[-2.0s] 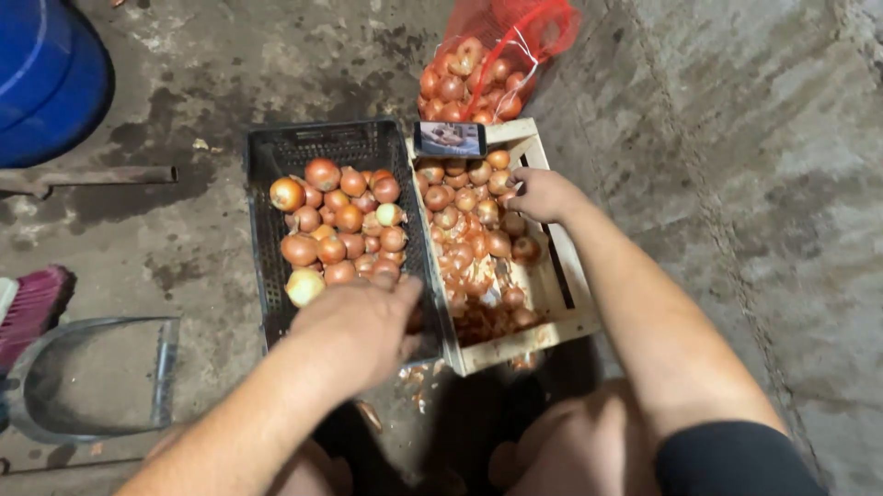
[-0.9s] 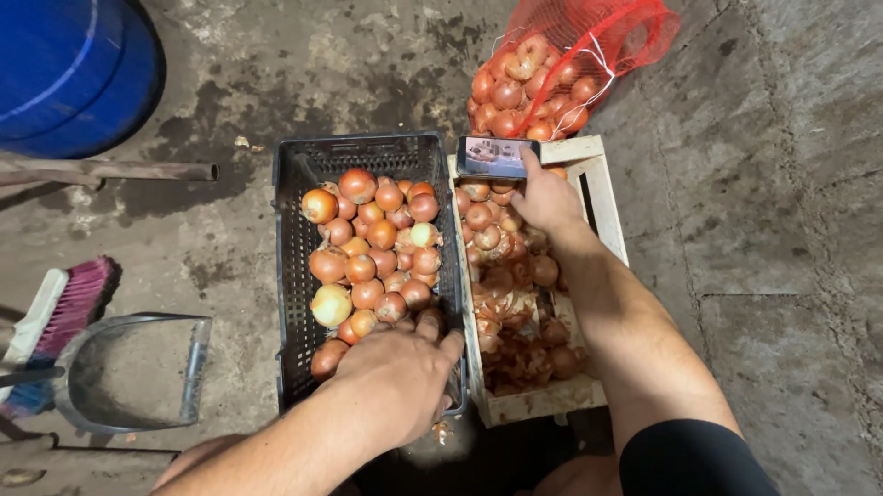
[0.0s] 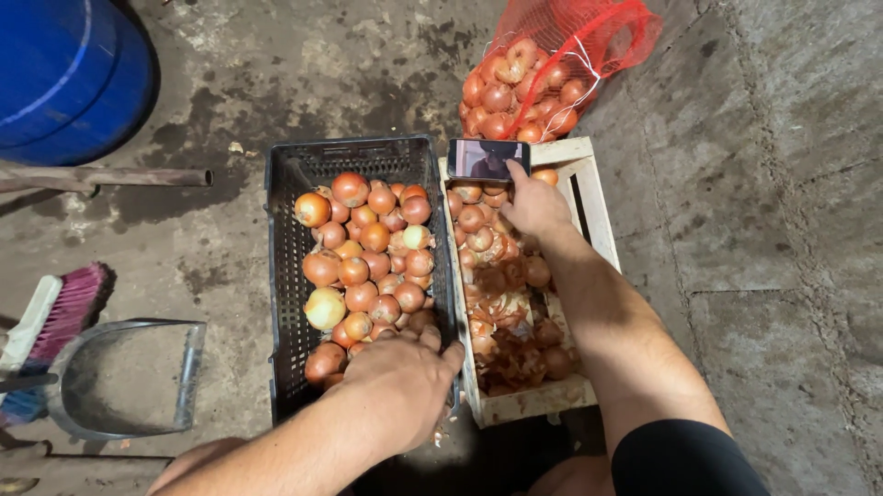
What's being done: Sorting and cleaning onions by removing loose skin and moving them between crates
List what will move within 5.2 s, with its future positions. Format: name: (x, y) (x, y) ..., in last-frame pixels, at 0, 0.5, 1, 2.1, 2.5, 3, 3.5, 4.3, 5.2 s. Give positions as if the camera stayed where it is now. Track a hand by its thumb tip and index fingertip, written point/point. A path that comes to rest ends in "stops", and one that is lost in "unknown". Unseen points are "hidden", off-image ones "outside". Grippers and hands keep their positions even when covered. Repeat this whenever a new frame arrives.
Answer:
left hand: (422, 401)/(454, 351) (428, 410)/(458, 354) (425, 415)/(457, 362) (426, 415)/(460, 362) (430, 411)/(458, 368) (430, 416)/(459, 370) (433, 420)/(461, 371) (434, 425)/(466, 372) (439, 428)/(466, 375)
right hand: (508, 203)/(511, 159) (501, 205)/(509, 161) (501, 200)/(515, 151) (497, 202)/(510, 160) (510, 195)/(518, 147) (511, 205)/(509, 161) (502, 202)/(507, 159) (496, 202)/(506, 160) (540, 193)/(538, 201)

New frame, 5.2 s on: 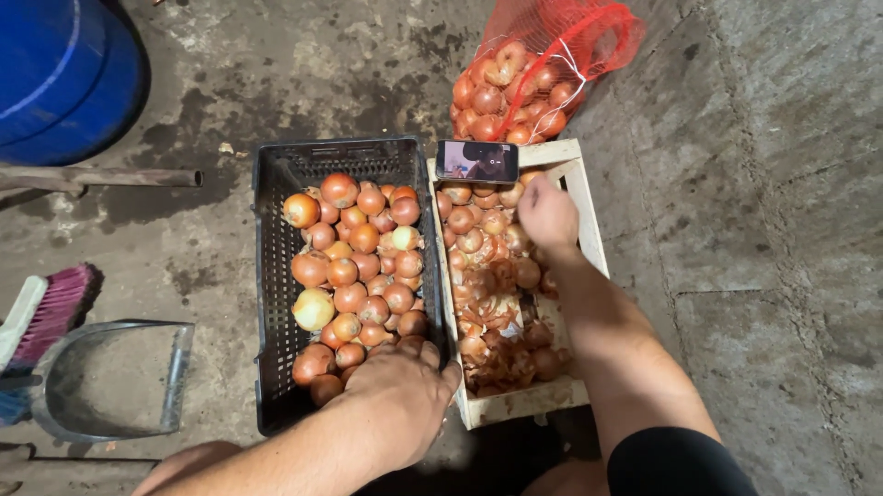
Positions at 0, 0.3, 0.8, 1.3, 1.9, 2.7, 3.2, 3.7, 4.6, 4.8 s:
large reddish-brown onion: hidden hidden hidden hidden (536, 323) (507, 364) (484, 341) hidden hidden hidden
left hand: (422, 424)/(451, 372) (428, 427)/(456, 384) (440, 419)/(467, 373) (432, 454)/(471, 383) (573, 394)/(525, 317) (531, 401)/(523, 382) (477, 371)/(473, 348) (439, 407)/(450, 375) (469, 421)/(489, 382) (479, 424)/(492, 383)
right hand: (529, 193)/(526, 201) (489, 312)/(460, 284) (480, 392)/(486, 354) (469, 342)/(482, 328) (524, 285)/(528, 304) (500, 203)/(499, 157) (486, 200)/(491, 164) (495, 195)/(500, 157) (489, 201)/(501, 157) (485, 198)/(501, 155)

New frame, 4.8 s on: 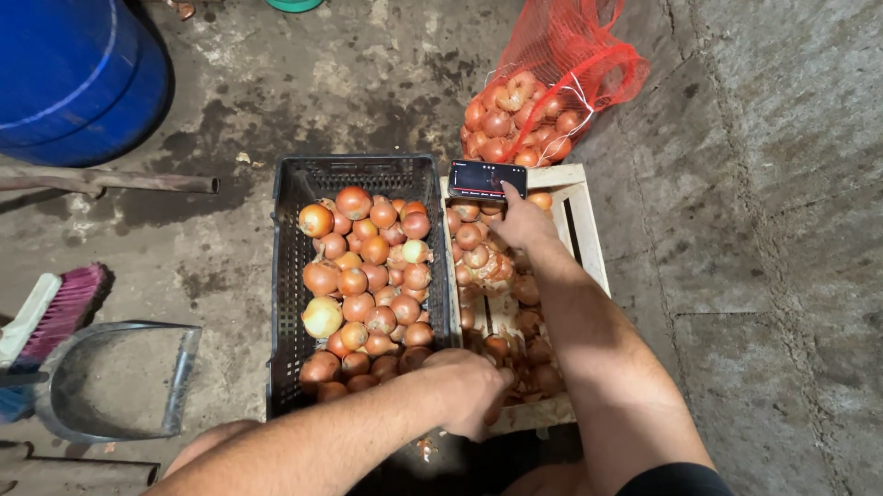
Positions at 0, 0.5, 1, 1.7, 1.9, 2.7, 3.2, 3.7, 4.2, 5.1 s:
large reddish-brown onion: hidden hidden hidden hidden hidden (542, 330) (514, 347) (455, 323) hidden hidden
left hand: (483, 434)/(495, 395) (463, 446)/(487, 400) (459, 443)/(491, 397) (476, 430)/(502, 398) (497, 424)/(543, 387) (530, 331)/(520, 300) (550, 446)/(523, 396) (480, 378)/(450, 338) (365, 409)/(378, 362) (406, 377)/(408, 348)
right hand: (491, 219)/(506, 180) (503, 216)/(512, 175) (493, 218)/(502, 181) (503, 201)/(521, 163) (525, 199)/(542, 168) (512, 300)/(521, 301) (521, 331)/(525, 299) (473, 353)/(461, 324) (513, 232)/(512, 211) (500, 205)/(511, 171)

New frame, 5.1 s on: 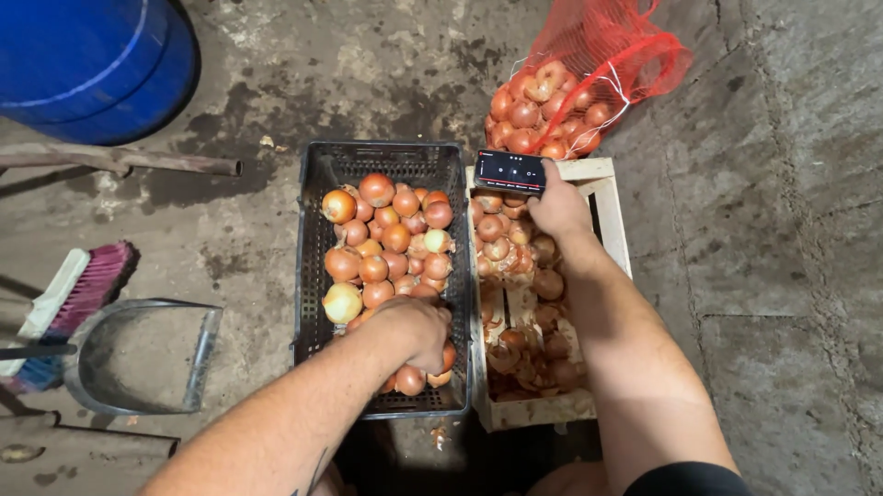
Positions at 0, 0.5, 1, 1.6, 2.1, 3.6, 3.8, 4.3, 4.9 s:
large reddish-brown onion: hidden hidden hidden (443, 376) (498, 290) (595, 459) (591, 461) (596, 441) (598, 436)
left hand: (434, 364)/(435, 336) (435, 375)/(435, 341) (440, 384)/(436, 343) (470, 372)/(460, 315) (506, 250)/(508, 264) (565, 478)/(549, 465) (541, 440)/(532, 434) (567, 381)/(580, 382) (563, 444)/(568, 405)
right hand: (531, 197)/(543, 162) (522, 213)/(532, 174) (520, 213)/(533, 176) (526, 204)/(539, 165) (563, 159)/(557, 109) (548, 486)/(565, 417) (551, 495)/(571, 426) (573, 491)/(594, 391) (561, 476)/(585, 392)

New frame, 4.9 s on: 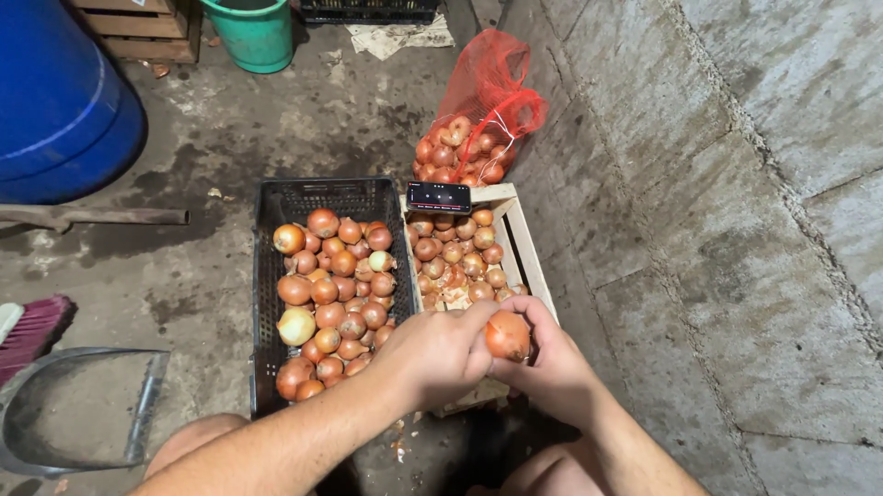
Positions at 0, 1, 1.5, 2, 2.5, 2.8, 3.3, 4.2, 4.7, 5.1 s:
large reddish-brown onion: (506, 336) (507, 341) (499, 335) (504, 339) (508, 341) (513, 342) (519, 338) (517, 366) (514, 400) (491, 412)
left hand: (482, 344)/(485, 322) (458, 317)/(471, 317) (505, 346)/(489, 323) (477, 311)/(487, 319) (481, 312)/(473, 320) (469, 306)/(462, 320) (473, 286)/(477, 289) (494, 310)/(511, 343) (533, 437)/(524, 427) (506, 390)/(504, 410)
right hand: (483, 365)/(497, 314) (489, 371)/(494, 315) (483, 371)/(499, 304) (486, 372)/(498, 308) (488, 374)/(507, 313) (499, 376)/(506, 320) (510, 369)/(513, 313) (515, 338)/(503, 344) (498, 350)/(495, 348) (492, 356)/(485, 346)

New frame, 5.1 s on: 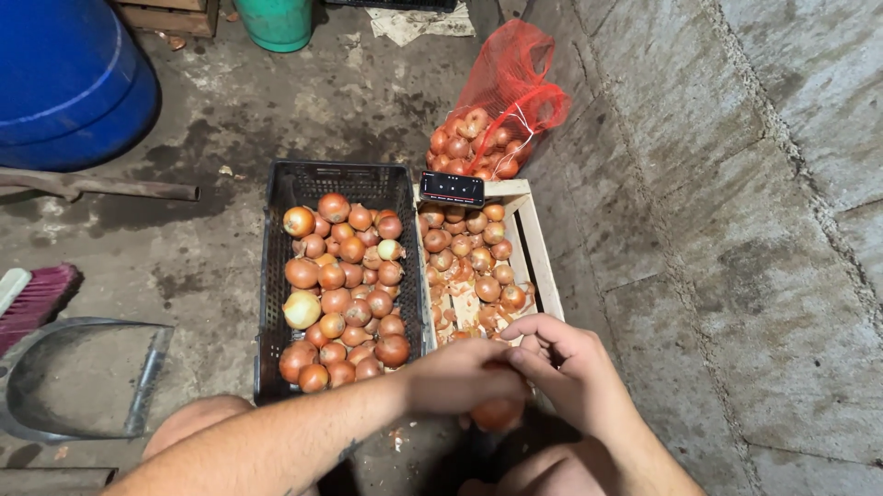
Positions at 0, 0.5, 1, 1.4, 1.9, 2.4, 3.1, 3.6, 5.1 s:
large reddish-brown onion: (498, 408) (401, 347) (326, 300) stops
golden-brown onion: (487, 289) (487, 289) (487, 289) (487, 289) (487, 289) (487, 289) (490, 302) (509, 299) (493, 327)
left hand: (522, 387)/(519, 407) (386, 294)/(381, 289) (415, 345)/(422, 323) (416, 355)/(414, 339) (453, 422)/(459, 384) (443, 360)/(450, 339) (440, 357)/(440, 336) (532, 339)/(514, 281) (500, 358)/(497, 306)
right hand: (509, 352)/(502, 342) (522, 355)/(515, 344) (539, 341)/(530, 326) (552, 333)/(540, 314) (594, 302)/(587, 280) (503, 301)/(500, 300) (486, 315)/(491, 294) (497, 275)/(490, 306) (486, 296)/(485, 314)

